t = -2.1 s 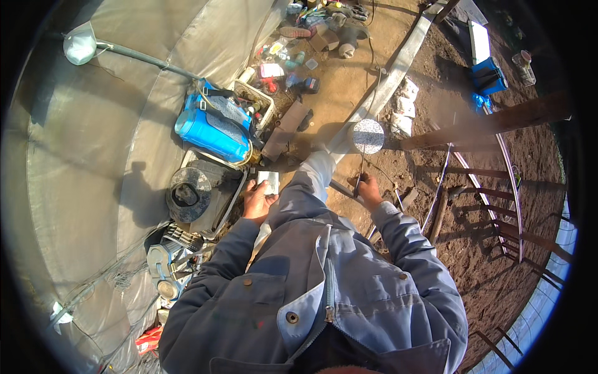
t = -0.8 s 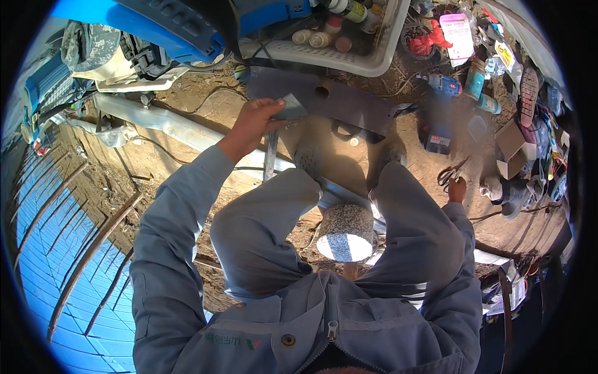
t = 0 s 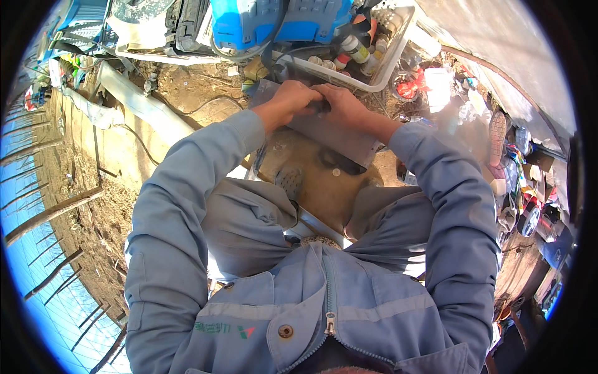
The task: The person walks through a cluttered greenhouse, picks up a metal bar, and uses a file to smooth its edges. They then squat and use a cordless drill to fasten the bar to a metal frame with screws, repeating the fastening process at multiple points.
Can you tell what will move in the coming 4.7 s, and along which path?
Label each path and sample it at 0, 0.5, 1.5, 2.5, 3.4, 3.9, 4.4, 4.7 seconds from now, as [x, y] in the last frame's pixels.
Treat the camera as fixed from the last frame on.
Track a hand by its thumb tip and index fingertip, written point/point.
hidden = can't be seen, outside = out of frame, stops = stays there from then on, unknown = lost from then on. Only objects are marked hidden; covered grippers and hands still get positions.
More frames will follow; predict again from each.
small gray-green sheet piece: [318, 105] [330, 106] [330, 104] [330, 95] [335, 99] [343, 101] stops
left hand: [319, 96]/[317, 98] [322, 114]/[325, 109] [320, 107]/[325, 101] [336, 109]/[332, 101] [335, 115]/[334, 106] [338, 109]/[335, 105] [338, 107]/[336, 104] [338, 102]/[341, 98]
right hand: [322, 115]/[311, 92] [328, 118]/[323, 89] [338, 108]/[334, 103] [337, 99]/[336, 97] [344, 103]/[344, 102] [349, 109]/[355, 98] [348, 107]/[350, 99] [344, 106]/[352, 100]

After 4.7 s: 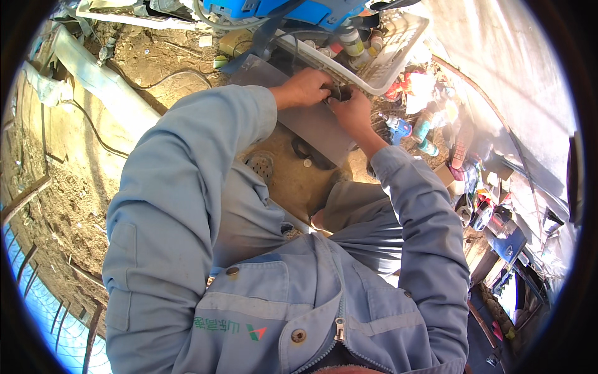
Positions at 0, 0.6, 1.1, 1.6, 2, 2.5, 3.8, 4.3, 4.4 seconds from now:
small gray-green sheet piece: [336, 92] [334, 93] [334, 92] [333, 92] [332, 95] [331, 95] [224, 111] [282, 110] [286, 114]
left hand: [326, 94]/[328, 89] [327, 92]/[330, 88] [324, 94]/[323, 91] [322, 98]/[324, 88] [323, 101]/[324, 96] [322, 101]/[324, 97] [214, 118]/[220, 116] [268, 115]/[271, 109] [275, 114]/[275, 107]
right hand: [333, 99]/[340, 94] [336, 103]/[338, 101] [332, 102]/[335, 99] [327, 105]/[333, 104] [330, 102]/[331, 105] [327, 107]/[330, 108] [300, 157]/[300, 142] [280, 122]/[277, 122] [284, 125]/[281, 123]

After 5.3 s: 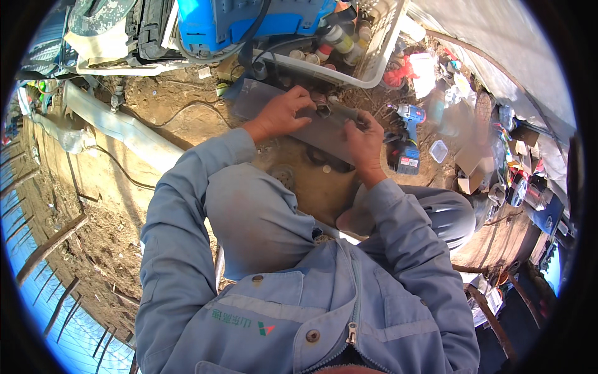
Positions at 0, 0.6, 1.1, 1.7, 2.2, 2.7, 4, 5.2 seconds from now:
small gray-green sheet piece: [344, 112] [326, 109] [314, 116] [300, 108] [303, 107] [302, 107] [312, 107] [313, 107]
left hand: [308, 121]/[314, 107] [315, 121]/[315, 110] [309, 115]/[315, 109] [296, 109]/[296, 109] [304, 107]/[305, 101] [306, 113]/[301, 111] stops
right hand: [347, 120]/[347, 112] [334, 120]/[336, 111] [330, 128]/[328, 117] [307, 128]/[308, 117] [319, 111]/[328, 100] [319, 111]/[321, 110] stops

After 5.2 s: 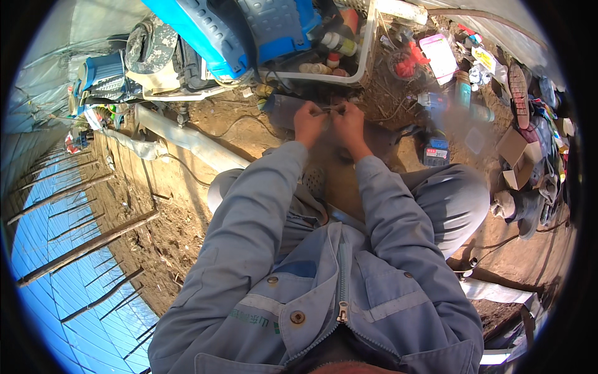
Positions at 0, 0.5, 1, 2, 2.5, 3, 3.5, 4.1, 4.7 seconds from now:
small gray-green sheet piece: [329, 109] [332, 107] [333, 109] [334, 109] [332, 111] [330, 112] [341, 118] hidden hidden
rusty metal hoe blade with socket: [330, 127] [330, 127] [330, 127] [330, 127] [330, 127] [330, 127] [325, 121] [244, 115] [201, 142]
long wooden handle: [283, 162] [283, 162] [283, 162] [283, 162] [283, 162] [283, 162] [287, 168] [204, 208] [203, 302]
left hand: [325, 115]/[319, 114] [327, 107]/[320, 103] [325, 113]/[320, 120] [332, 113]/[323, 118] [329, 117]/[321, 122] [310, 118]/[301, 127] [294, 179]/[288, 175] [218, 203]/[209, 202] [203, 272]/[192, 277]
right hand: [334, 112]/[337, 108] [335, 110]/[337, 107] [334, 112]/[336, 109] [333, 113]/[338, 111] [333, 116]/[335, 114] [343, 108]/[344, 116] [345, 105]/[333, 110] [231, 126]/[223, 124] [200, 139]/[197, 143]

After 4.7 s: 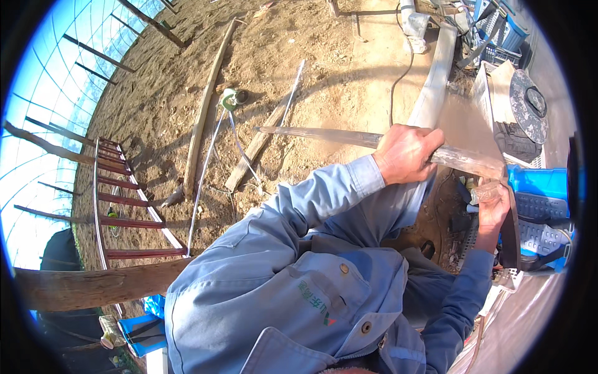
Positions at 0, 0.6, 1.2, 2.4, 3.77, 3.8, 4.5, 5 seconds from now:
rusty metal hoe blade with socket: [505, 192] [485, 199] [485, 196] [550, 278] [547, 271] [547, 271] [537, 274] [542, 267]
long wooden handle: [392, 144] [338, 200] [209, 151] [455, 197] [446, 203] [446, 203] [464, 209] [463, 217]
left hand: [432, 161]/[432, 146] [365, 212]/[363, 196] [252, 146]/[211, 126] [463, 218]/[462, 190] [466, 230]/[462, 202] [466, 230]/[462, 202] [499, 222]/[490, 213] [517, 230]/[519, 223]
right hand: [503, 186]/[498, 174] [478, 195]/[477, 184] [484, 195]/[481, 185] [554, 236]/[556, 226] [551, 238]/[548, 232] [551, 238]/[548, 232] [549, 249]/[546, 245] [551, 237]/[548, 232]

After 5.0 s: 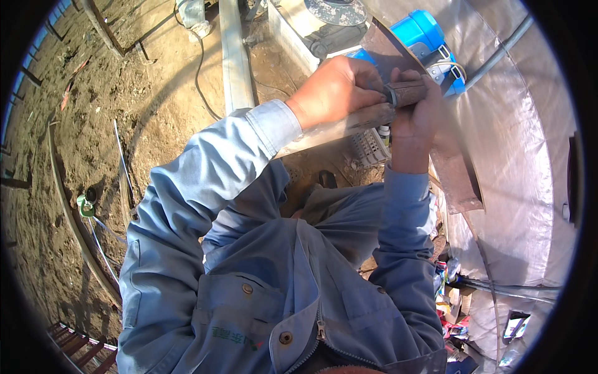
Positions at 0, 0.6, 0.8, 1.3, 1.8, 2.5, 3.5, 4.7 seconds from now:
small gray-green sheet piece: [391, 95] [389, 87] [390, 85] [387, 84] [378, 81] [382, 90] [377, 97] [380, 100]
rusty metal hoe blade with socket: [439, 105] [429, 106] [426, 106] [417, 109] [412, 110] [416, 114] [411, 112] [443, 114]
long wooden handle: [304, 141] [304, 141] [304, 141] [304, 141] [304, 141] [304, 141] [304, 141] [332, 127]
left hand: [378, 101]/[375, 94] [378, 90]/[378, 79] [376, 89]/[381, 80] [373, 85]/[377, 81] [365, 81]/[370, 77] [372, 87]/[370, 81] [364, 100]/[376, 96] [358, 146]/[348, 124]
right hand: [426, 76]/[419, 75] [419, 73]/[408, 71] [416, 71]/[405, 68] [407, 73]/[394, 68] [405, 76]/[389, 66] [405, 79]/[392, 75] [396, 75]/[385, 76] [438, 91]/[432, 87]

